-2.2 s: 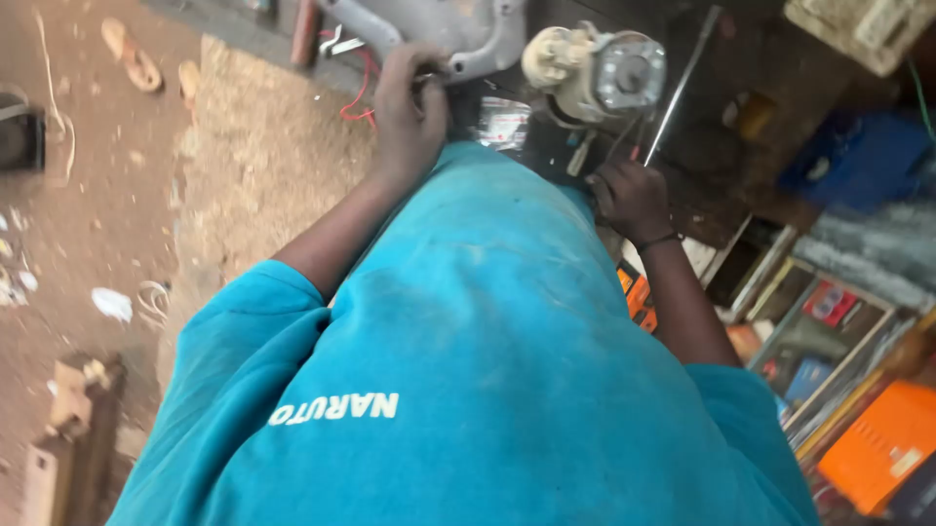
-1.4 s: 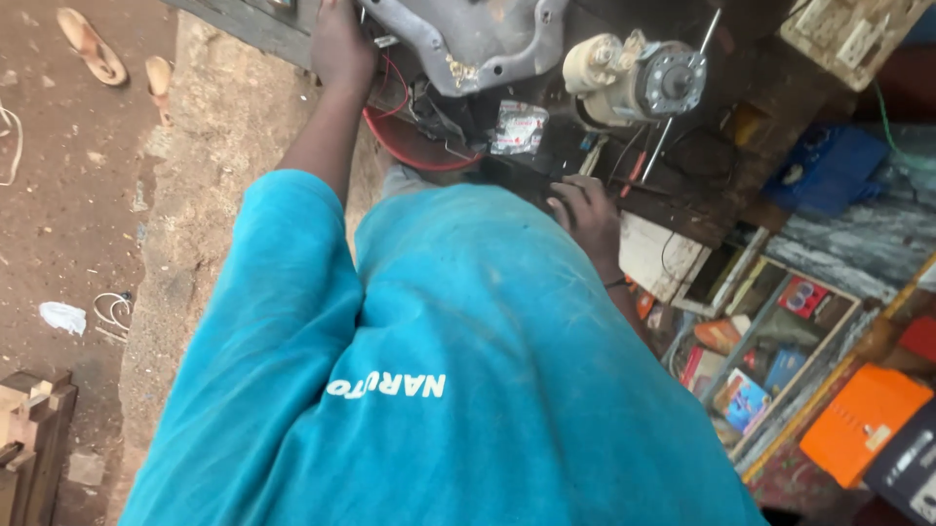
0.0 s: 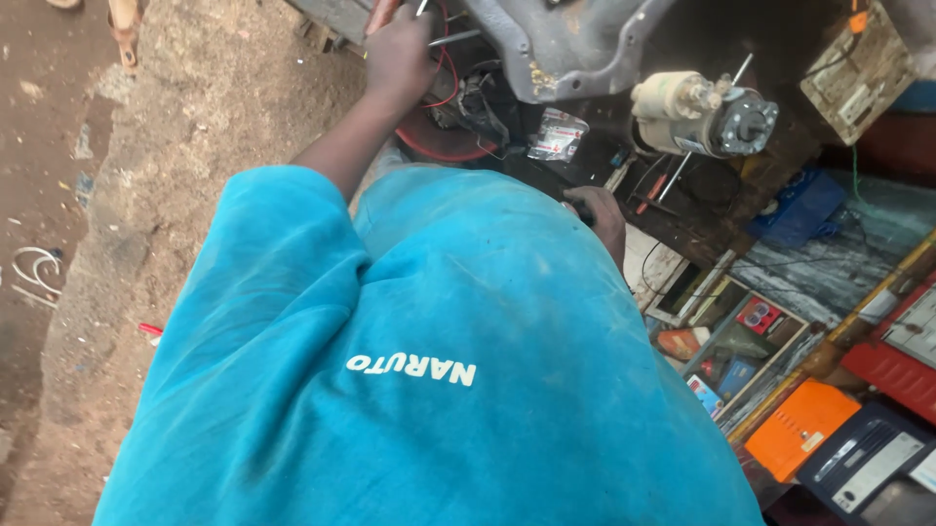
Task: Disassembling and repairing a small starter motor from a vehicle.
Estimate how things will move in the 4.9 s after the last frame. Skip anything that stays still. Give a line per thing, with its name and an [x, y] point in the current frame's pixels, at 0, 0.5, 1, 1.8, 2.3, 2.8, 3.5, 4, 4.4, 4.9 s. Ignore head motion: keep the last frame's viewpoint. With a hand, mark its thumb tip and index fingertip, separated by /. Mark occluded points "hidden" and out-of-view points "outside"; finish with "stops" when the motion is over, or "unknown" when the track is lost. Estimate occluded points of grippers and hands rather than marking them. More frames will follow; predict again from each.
silver spanner: [448, 39] [522, 142] [706, 195] [691, 152] [686, 182] [597, 205] [480, 165] [469, 168] [476, 195] [497, 159]
starter motor: [699, 117] [699, 117] [699, 117] [699, 117] [699, 117] [687, 132] [678, 132] stops
round metal brush holder plate: [747, 124] [747, 124] [747, 124] [747, 124] [747, 124] [726, 143] [729, 212] stops
left hand: [426, 47]/[426, 31] [469, 177]/[476, 172] [614, 146]/[606, 129] [681, 136]/[716, 105] [681, 169]/[717, 111] [639, 149]/[657, 103] [494, 145]/[496, 134] [438, 157]/[462, 135] [432, 151]/[436, 140] [430, 125]/[428, 118]
right hand: [559, 205]/[568, 193] [576, 171]/[542, 146] [666, 184]/[654, 182] [664, 134]/[633, 129] [648, 178]/[632, 187] [586, 231]/[585, 223] [473, 163]/[473, 152] [473, 183]/[476, 181] [480, 206]/[486, 201] [502, 188]/[505, 173]

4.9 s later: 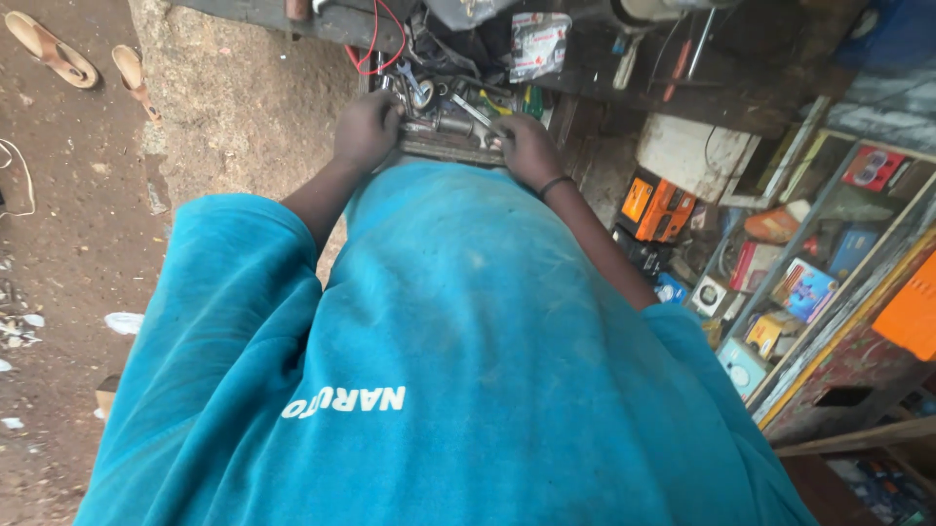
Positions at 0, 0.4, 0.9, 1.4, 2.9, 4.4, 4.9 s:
wooden tool drawer: [456, 114] [446, 120] [478, 90] [473, 93] [462, 97] stops
left hand: [397, 106]/[394, 100] [324, 92]/[333, 113] [387, 58]/[400, 82] [381, 64]/[386, 85] [389, 116]/[375, 111] unknown
right hand: [499, 141]/[496, 124] [520, 153]/[514, 145] [499, 164]/[512, 170] [435, 113]/[452, 118] [518, 198]/[536, 188] unknown

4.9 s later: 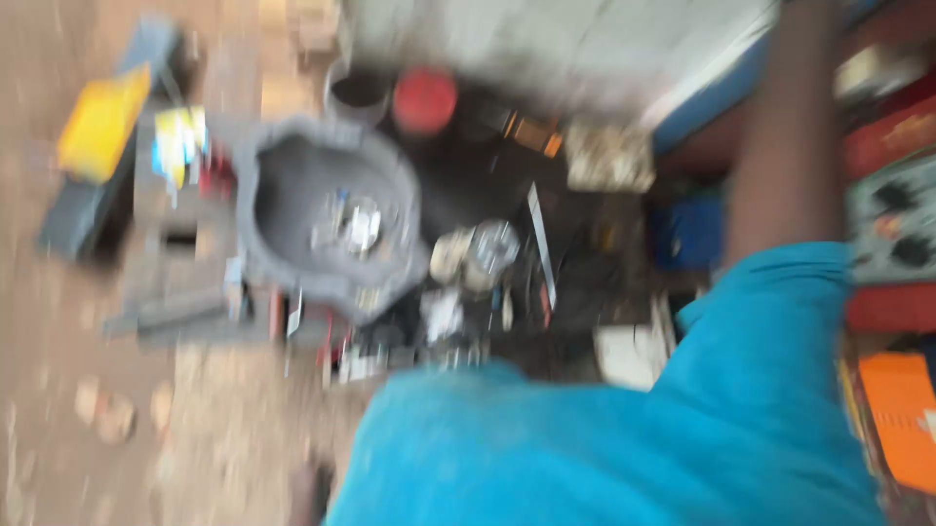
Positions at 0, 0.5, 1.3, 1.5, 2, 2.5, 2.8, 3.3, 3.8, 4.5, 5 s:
yellow T-handle socket wrench: hidden [644, 156] [508, 229] [499, 232] [462, 233] [453, 239] [477, 241] [420, 292] [473, 268] [496, 232] [455, 215]
starter motor: [477, 257] [477, 257] [470, 260] [469, 260] [473, 262] [475, 266] [478, 270] [462, 293] [484, 293] [477, 275] [468, 280]
round metal brush holder plate: [494, 245] [494, 245] [485, 257] [484, 257] [488, 258] [491, 262] [495, 268] [497, 284] [498, 299] [484, 272] [479, 272]
left hand: [317, 431]/[322, 453] [350, 337]/[353, 336] [465, 280]/[453, 227] [464, 279]/[456, 231] [464, 293]/[458, 236] [455, 287]/[461, 237] [452, 287]/[463, 250] [446, 289]/[464, 273] [451, 302]/[471, 274] [453, 266]/[469, 228] [455, 253]/[455, 221]

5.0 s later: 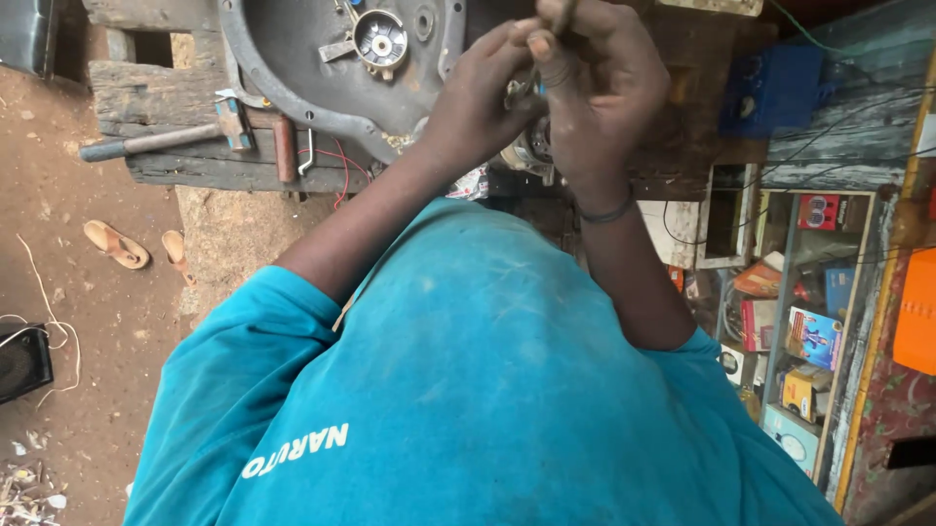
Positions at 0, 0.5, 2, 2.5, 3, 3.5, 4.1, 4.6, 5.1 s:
yellow T-handle socket wrench: [563, 22] [551, 38] [625, 190] [589, 191] [566, 114] hidden hidden hidden hidden
starter motor: [532, 134] [527, 130] [528, 136] [516, 140] [536, 144] [594, 93] [581, 71] [540, 96] [549, 89]
round metal brush holder plate: [548, 125] [537, 127] [542, 138] [539, 146] [553, 144] [575, 119] [603, 84] [564, 107] [576, 94]
left hand: [536, 92]/[543, 41] [535, 118]/[525, 51] [526, 112]/[488, 96] [334, 54]/[311, 59] [508, 131]/[499, 90] [526, 109]/[501, 57] [518, 99]/[500, 44] [482, 102]/[455, 56] [496, 97]/[468, 53]
right hand: [543, 41]/[561, 16] [546, 32]/[541, 8] [626, 174]/[622, 168] [583, 179]/[577, 175] [572, 113]/[589, 78] [533, 108]/[537, 70] [514, 76]/[521, 48] [482, 87]/[485, 55] [499, 55]/[496, 45]

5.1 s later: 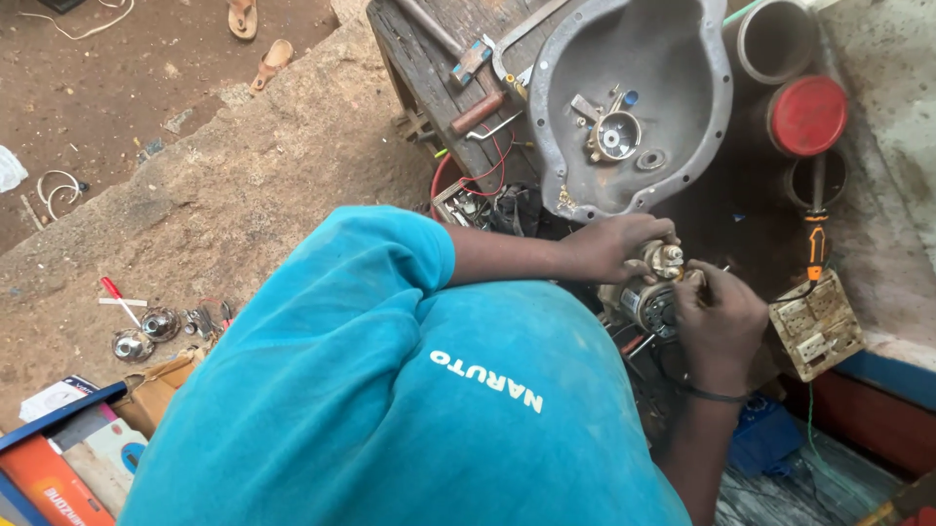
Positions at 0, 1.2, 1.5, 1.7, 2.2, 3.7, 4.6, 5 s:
starter motor: [649, 289] [623, 300] [625, 300] [623, 295] [622, 296] stops
round metal brush holder plate: [660, 311] [627, 321] [630, 319] [626, 313] [625, 312] [674, 303] stops
left hand: [650, 279]/[669, 242] [642, 300]/[680, 273] [641, 309]/[687, 267] [629, 304]/[684, 272] [635, 304]/[681, 277] [637, 301]/[681, 277] [634, 292]/[669, 269] [648, 295]/[667, 271]
right hand: [691, 271]/[695, 264] [623, 329]/[693, 308] [623, 326]/[702, 317] [608, 312]/[683, 306] [616, 309]/[674, 306] [745, 332]/[727, 318] [616, 305]/[678, 306] [620, 305]/[678, 305]

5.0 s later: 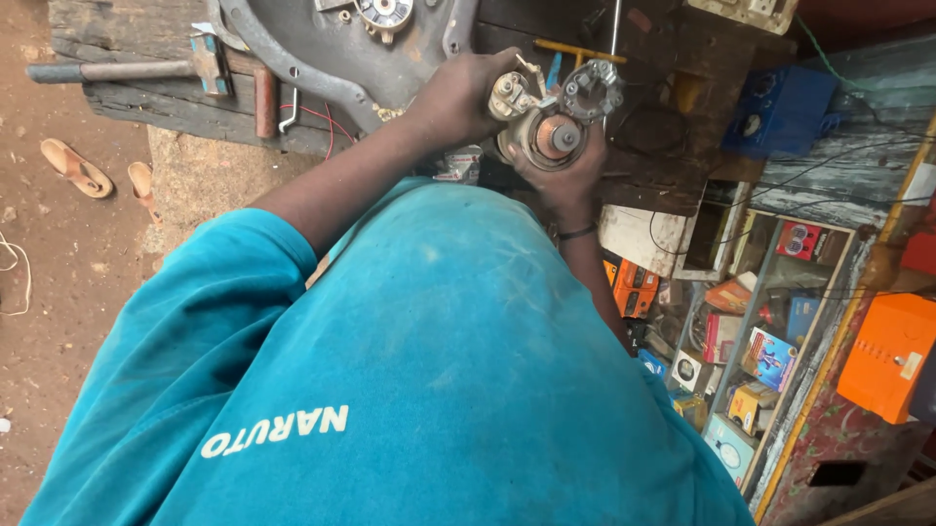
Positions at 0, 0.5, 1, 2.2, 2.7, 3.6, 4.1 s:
starter motor: [538, 126] [541, 120] [535, 114] [544, 112] [569, 146] [552, 140] [563, 136]
round metal brush holder plate: [591, 91] [590, 82] [582, 69] [579, 68] hidden hidden hidden
red-handled pliers: hidden hidden hidden hidden [599, 119] [639, 157] [656, 187]
left hand: [524, 114]/[518, 75] [527, 107]/[516, 71] [522, 121]/[528, 86] [525, 132]/[521, 80] [581, 157]/[611, 117] [527, 155]/[559, 103] [551, 159]/[564, 100]
right hand: [511, 147]/[560, 94] [509, 138]/[564, 95] [507, 133]/[558, 83] [539, 157]/[572, 90] [576, 126]/[613, 122] [670, 140]/[665, 124] [655, 183]/[695, 139]

